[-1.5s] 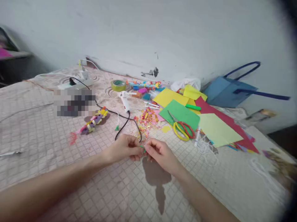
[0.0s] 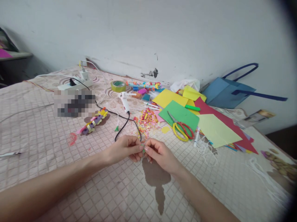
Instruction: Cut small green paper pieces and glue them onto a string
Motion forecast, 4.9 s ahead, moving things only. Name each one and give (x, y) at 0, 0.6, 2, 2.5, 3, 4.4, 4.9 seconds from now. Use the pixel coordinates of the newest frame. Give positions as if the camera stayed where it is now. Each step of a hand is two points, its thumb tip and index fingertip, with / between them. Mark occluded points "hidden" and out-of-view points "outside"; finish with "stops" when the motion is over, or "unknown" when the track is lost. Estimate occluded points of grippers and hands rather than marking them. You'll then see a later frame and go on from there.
scissors with yellow and red handles: (179, 128) (179, 128) (178, 127) (181, 126) (168, 132) (159, 139) (147, 148)
small green paper piece: (143, 149) (143, 146) (140, 138) (142, 130) (148, 136) (142, 129) (135, 120)
left hand: (147, 147)/(141, 152) (145, 144)/(139, 150) (141, 135)/(137, 141) (144, 128)/(138, 133) (150, 134)/(145, 140) (145, 129)/(140, 133) (137, 120)/(134, 122)
right hand: (144, 147)/(146, 152) (144, 145)/(145, 151) (177, 126)/(181, 126) (180, 126)/(186, 125) (151, 136)/(156, 136) (154, 138)/(153, 143) (143, 149)/(149, 155)

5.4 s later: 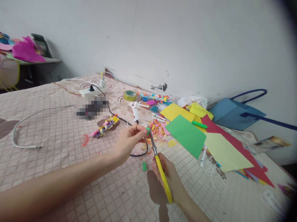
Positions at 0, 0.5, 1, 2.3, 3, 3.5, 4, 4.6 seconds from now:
scissors with yellow and red handles: (158, 160) (158, 160) (158, 159) (159, 159) (159, 159) (162, 158) (169, 151) (171, 150)
small green paper piece: (148, 131) (148, 131) (148, 132) (148, 131) (147, 130) (148, 131) (152, 145) (157, 157)
left hand: (149, 131)/(147, 134) (149, 132)/(147, 134) (149, 132)/(147, 134) (149, 131)/(146, 133) (148, 129)/(146, 131) (150, 130)/(146, 132) (155, 144)/(150, 147) (160, 157)/(162, 156)
right hand: (150, 161)/(156, 168) (150, 161)/(155, 168) (150, 161)/(156, 168) (151, 161)/(158, 168) (152, 160)/(158, 168) (156, 160)/(157, 168) (159, 155)/(161, 159) (160, 157)/(162, 155)

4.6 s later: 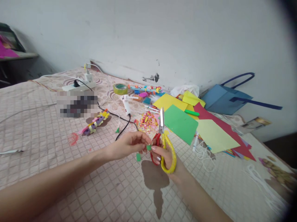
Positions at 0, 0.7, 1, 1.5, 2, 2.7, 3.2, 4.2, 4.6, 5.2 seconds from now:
scissors with yellow and red handles: (162, 139) (161, 140) (161, 141) (153, 148) (152, 148) (152, 149) (152, 149) (152, 149) (158, 142) (159, 140)
small green paper piece: (148, 147) (147, 150) (146, 142) (138, 123) (138, 123) (138, 123) (137, 123) (136, 121) (142, 134) (146, 154)
left hand: (150, 147)/(153, 146) (151, 150)/(148, 149) (148, 141)/(143, 144) (138, 122)/(136, 126) (138, 122)/(135, 126) (138, 122)/(135, 126) (137, 122)/(136, 126) (136, 120)/(135, 123) (144, 132)/(141, 135) (147, 151)/(144, 154)
right hand: (152, 147)/(154, 145) (149, 146)/(154, 146) (151, 143)/(153, 147) (145, 151)/(150, 157) (145, 152)/(150, 157) (144, 151)/(151, 158) (144, 152)/(152, 158) (145, 152)/(151, 158) (151, 145)/(153, 151) (149, 151)/(152, 147)

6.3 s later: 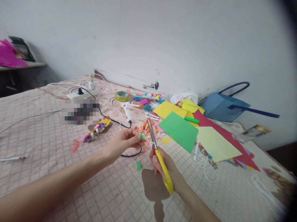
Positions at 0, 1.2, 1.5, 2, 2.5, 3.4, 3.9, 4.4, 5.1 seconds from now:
small green paper piece: (142, 136) (138, 130) stops
left hand: (144, 137)/(140, 139) (140, 131)/(136, 133) stops
right hand: (150, 156)/(153, 161) (147, 161)/(152, 166) (147, 161)/(153, 166) (147, 162)/(154, 166) stops

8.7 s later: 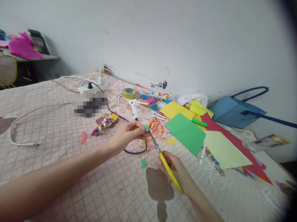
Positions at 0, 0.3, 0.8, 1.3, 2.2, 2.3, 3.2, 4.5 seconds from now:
scissors with yellow and red handles: (162, 157) (162, 157) (162, 157) (162, 157) (162, 157) (162, 157) (162, 157) (166, 150)
small green paper piece: (146, 128) (145, 128) (145, 127) (145, 128) (144, 128) (145, 128) (144, 127) (151, 140)
left hand: (148, 129)/(144, 131) (147, 129)/(143, 130) (146, 128)/(143, 128) (147, 128)/(143, 130) (147, 127)/(143, 128) (146, 127)/(142, 129) (146, 126)/(142, 128) (153, 140)/(150, 141)
right hand: (155, 160)/(162, 165) (154, 161)/(162, 166) (155, 161)/(161, 166) (155, 160)/(161, 165) (155, 161)/(161, 166) (155, 161)/(162, 166) (155, 161)/(161, 166) (165, 150)/(159, 158)

